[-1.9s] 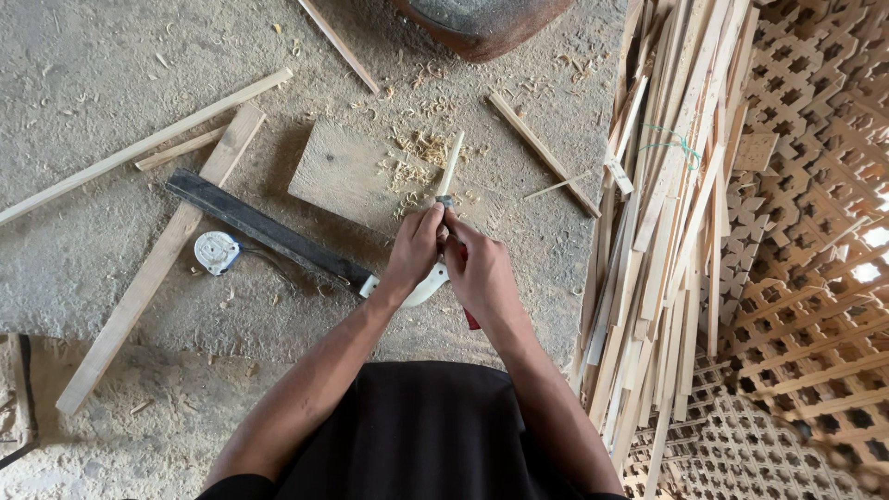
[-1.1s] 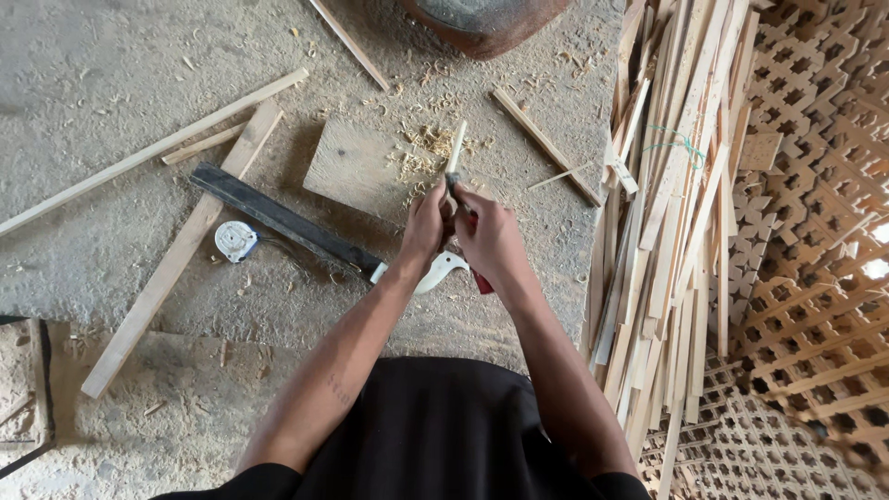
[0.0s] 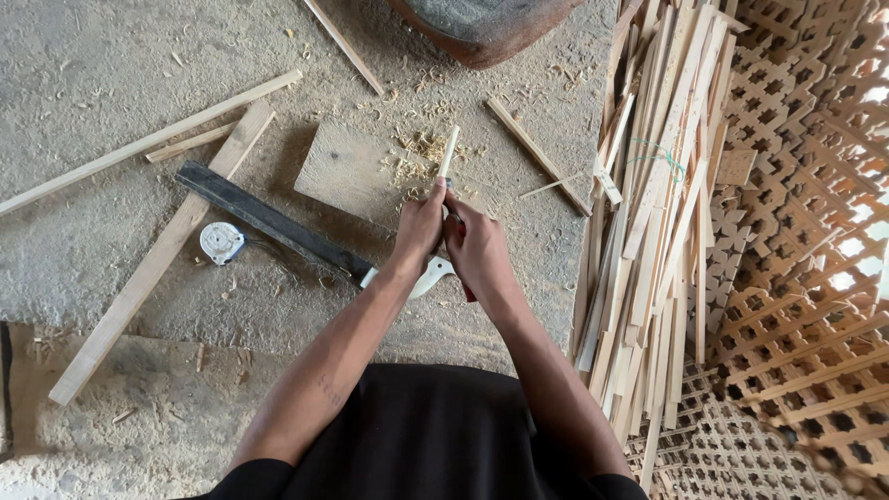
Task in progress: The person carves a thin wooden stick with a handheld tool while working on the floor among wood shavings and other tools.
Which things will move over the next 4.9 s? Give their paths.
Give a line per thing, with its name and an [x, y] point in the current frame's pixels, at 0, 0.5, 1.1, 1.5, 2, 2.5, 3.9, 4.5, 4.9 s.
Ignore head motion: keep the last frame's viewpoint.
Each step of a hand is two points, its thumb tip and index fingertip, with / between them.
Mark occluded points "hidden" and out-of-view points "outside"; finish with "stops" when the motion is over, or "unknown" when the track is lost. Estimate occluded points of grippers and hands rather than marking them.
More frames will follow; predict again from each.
red-handled chisel: [453, 210] [451, 182] [452, 210] [451, 201] [459, 204] [464, 222] [463, 218] [456, 195] [458, 193]
right hand: [449, 227]/[439, 203] [454, 207]/[449, 184] [453, 233]/[441, 205] [453, 228]/[443, 202] [456, 218]/[450, 193] [462, 236]/[454, 208] [463, 234]/[456, 207] [460, 220]/[452, 196] [459, 216]/[452, 191]

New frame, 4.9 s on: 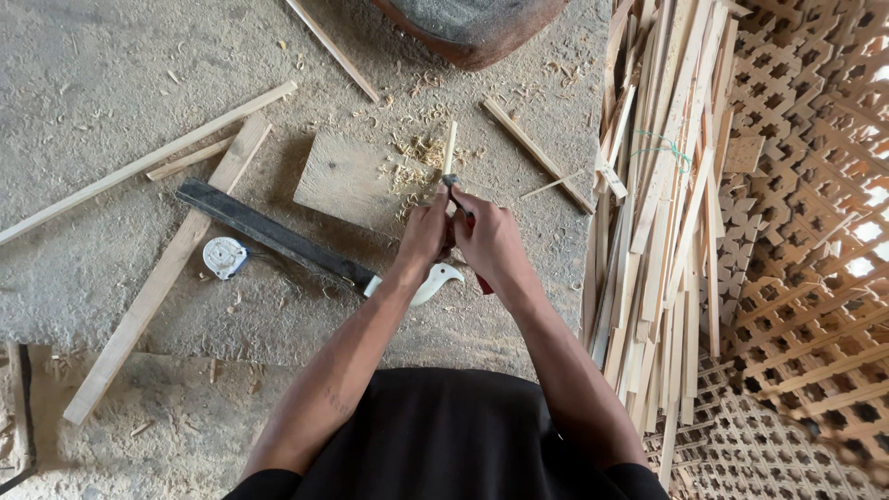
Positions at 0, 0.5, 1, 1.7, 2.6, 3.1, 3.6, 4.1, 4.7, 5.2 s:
left hand: [441, 187]/[451, 229] [447, 191]/[444, 232] [445, 194]/[449, 245] [439, 182]/[433, 227] [435, 186]/[441, 228] [443, 191]/[441, 232] [432, 173]/[431, 222] [443, 192]/[441, 232] [436, 188]/[434, 220] [438, 195]/[427, 229]
right hand: [460, 222]/[452, 197] [450, 240]/[439, 218] [453, 229]/[441, 206] [446, 237]/[440, 210] [448, 218]/[440, 193] [445, 222]/[439, 198] [443, 224]/[436, 199] [440, 222]/[433, 198] [445, 207]/[438, 188] [435, 223]/[430, 199]

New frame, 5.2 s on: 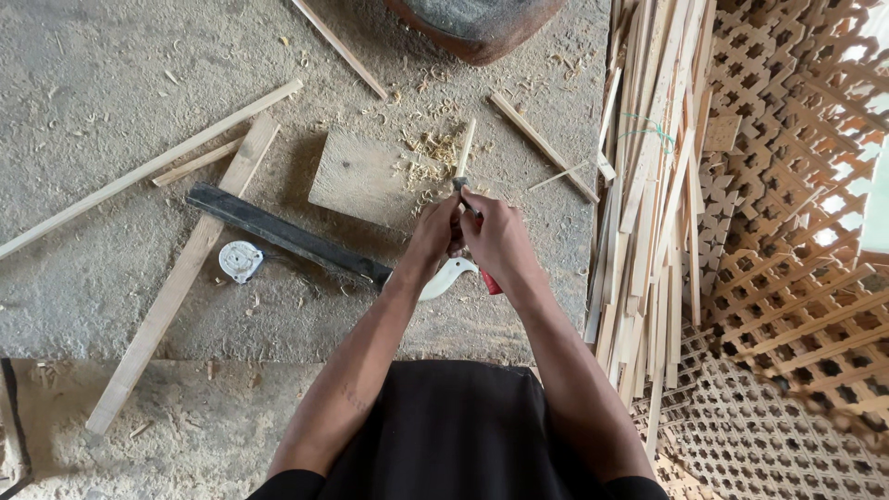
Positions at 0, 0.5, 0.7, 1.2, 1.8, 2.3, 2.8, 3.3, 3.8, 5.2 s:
thin pale wooden stick: [463, 164] [465, 162] [463, 153] [466, 158] [465, 155] [463, 152] [466, 145] [465, 150] [468, 135] [465, 147]
red-handled chisel: [467, 203] [468, 197] [463, 179] [473, 196] [469, 187] [467, 177] [464, 177] [465, 189] [464, 162] [461, 179]
left hand: [460, 194]/[452, 227] [459, 192]/[462, 228] [456, 188]/[465, 222] [458, 183]/[465, 226] [463, 181]/[465, 222] [466, 180]/[465, 214] [452, 171]/[460, 214] [456, 171]/[457, 215] [457, 164]/[459, 208] [451, 172]/[451, 212]
right hand: [463, 223]/[455, 199] [465, 219]/[457, 194] [461, 197]/[455, 178] [468, 213]/[461, 191] [466, 206]/[459, 186] [465, 196]/[461, 177] [461, 198]/[454, 176] [457, 208]/[450, 185] [459, 182]/[457, 163] [456, 196]/[453, 174]

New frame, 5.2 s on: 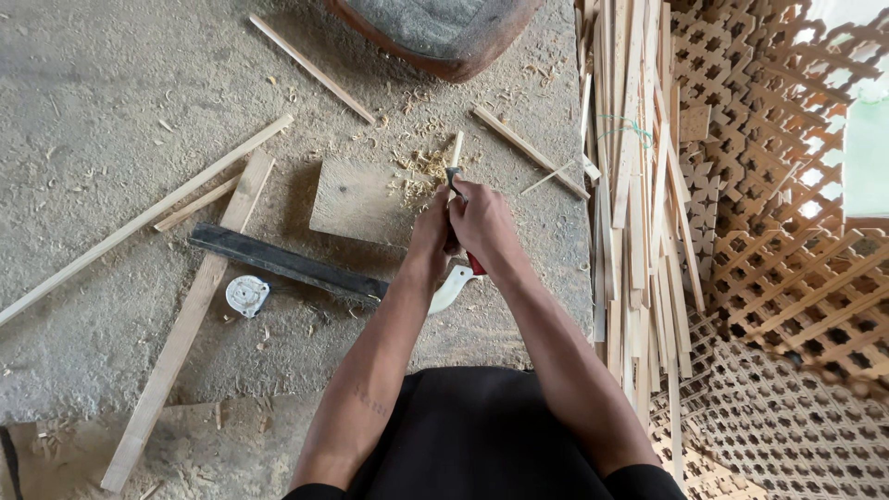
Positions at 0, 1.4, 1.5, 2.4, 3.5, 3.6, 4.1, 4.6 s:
red-handled chisel: [456, 189] [456, 182] [455, 183] [457, 187] [475, 211] [476, 210] [476, 202] [473, 196]
right hand: [453, 206]/[447, 186] [451, 201]/[445, 183] [450, 202]/[444, 184] [450, 207]/[447, 180] [479, 238]/[480, 202] [477, 233]/[479, 200] [480, 224]/[480, 195] [478, 218]/[477, 191]

